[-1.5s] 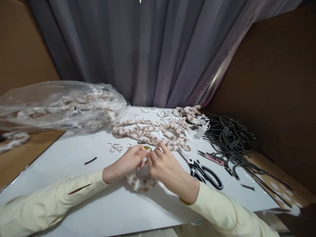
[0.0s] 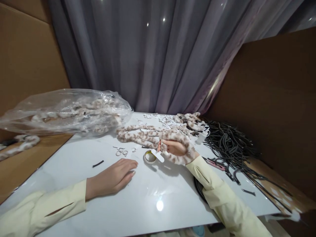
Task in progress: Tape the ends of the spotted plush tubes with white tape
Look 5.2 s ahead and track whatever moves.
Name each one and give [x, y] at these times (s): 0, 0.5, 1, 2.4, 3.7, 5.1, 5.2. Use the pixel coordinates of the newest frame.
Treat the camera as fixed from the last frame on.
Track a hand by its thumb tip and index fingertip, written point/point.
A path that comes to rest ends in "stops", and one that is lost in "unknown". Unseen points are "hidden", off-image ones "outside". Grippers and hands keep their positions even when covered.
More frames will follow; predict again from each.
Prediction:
white tape roll with yellow core: [150, 157] [142, 153] stops
spotted plush tube: [179, 151] [179, 152] [178, 133] hidden hidden hidden hidden
spotted plush tube: hidden hidden hidden [121, 129] [107, 188] [139, 166] [142, 168]
left hand: [131, 174]/[139, 169] [132, 174]/[139, 169] [132, 173]/[139, 168] [123, 147]/[130, 141] [120, 178]/[130, 168] [104, 153]/[108, 148] [107, 153]/[109, 147]
right hand: [162, 140]/[155, 150] [163, 141]/[157, 148] [179, 114]/[180, 113] [131, 125]/[127, 124] [137, 144]/[135, 148] [171, 128]/[167, 129] [175, 126]/[172, 126]

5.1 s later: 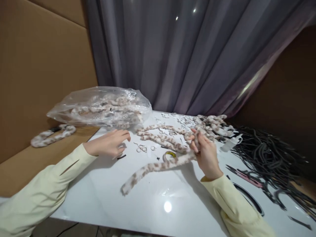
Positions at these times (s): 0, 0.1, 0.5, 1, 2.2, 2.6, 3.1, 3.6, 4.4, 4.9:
spotted plush tube: [160, 166] [163, 169] [158, 171] [148, 170] [139, 179] [138, 180] [136, 183] [137, 183] [139, 181] [140, 183]
left hand: [127, 148]/[130, 144] [130, 148]/[131, 143] [141, 153]/[142, 148] [140, 149]/[138, 149] [150, 157]/[149, 158] [149, 162]/[151, 163] [147, 166]/[153, 164] [146, 167]/[152, 166] [147, 159]/[150, 162] [148, 166]/[148, 167]
right hand: [199, 131]/[192, 131] [204, 129]/[198, 129] [177, 143]/[176, 141] [163, 151]/[158, 150] [153, 160]/[150, 162] [154, 161]/[153, 165] [152, 160]/[144, 151] [154, 161]/[149, 164] [151, 164]/[150, 162] [152, 162]/[152, 159]

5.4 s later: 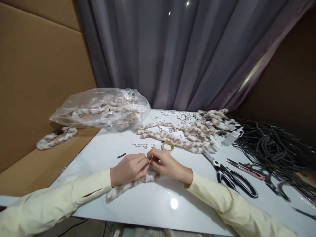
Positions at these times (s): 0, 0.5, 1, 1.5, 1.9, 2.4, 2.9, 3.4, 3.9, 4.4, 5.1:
spotted plush tube: [141, 180] [146, 178] [146, 178] [146, 180] [143, 183] [135, 191] [133, 193] [144, 173] [168, 166] [167, 171] [169, 172]
left hand: [148, 165]/[147, 166] [146, 162]/[146, 163] [147, 161]/[146, 163] [147, 164]/[147, 165] [143, 153]/[144, 153] [146, 147]/[147, 149] [147, 148]/[148, 152] [178, 150]/[178, 154] [199, 153]/[187, 157] [191, 155]/[192, 168] [201, 159]/[196, 169]
right hand: [153, 161]/[148, 162] [155, 158]/[149, 159] [154, 160]/[150, 163] [159, 153]/[155, 156] [161, 151]/[157, 153] [155, 163]/[147, 160] [157, 160]/[150, 155] [183, 151]/[179, 154] [203, 143]/[202, 142] [196, 148]/[193, 148] [190, 160]/[196, 158]

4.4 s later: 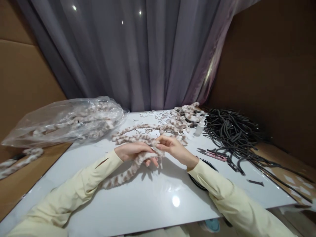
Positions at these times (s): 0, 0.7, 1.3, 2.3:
spotted plush tube: [130, 173] [131, 174] [127, 172] [155, 153]
left hand: [156, 152]/[157, 164] [161, 154]/[158, 164] [160, 156]/[153, 164] [155, 156]/[147, 160]
right hand: [155, 144]/[156, 145] [151, 157]/[159, 154] [155, 156]/[156, 144] [155, 154]/[153, 154]

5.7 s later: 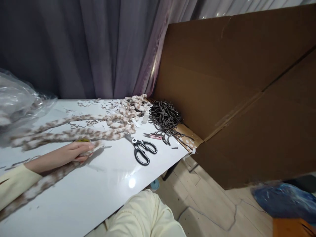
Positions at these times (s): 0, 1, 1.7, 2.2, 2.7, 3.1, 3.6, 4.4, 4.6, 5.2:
white tape roll with yellow core: [84, 141] [84, 141] [82, 146] [79, 149] [77, 147] [77, 148] [75, 147] [76, 147] [74, 147] [81, 141]
spotted plush tube: [49, 179] outside [86, 133] [85, 131] [82, 128] [78, 130] [79, 130] [80, 129] [78, 126] [82, 125]
left hand: [96, 145]/[82, 155] outside [83, 134]/[82, 142] [84, 133]/[83, 142] [82, 132]/[80, 141] [80, 132]/[80, 144] [79, 131]/[78, 142] [78, 132]/[76, 142] [77, 129]/[76, 140] [79, 132]/[81, 136]

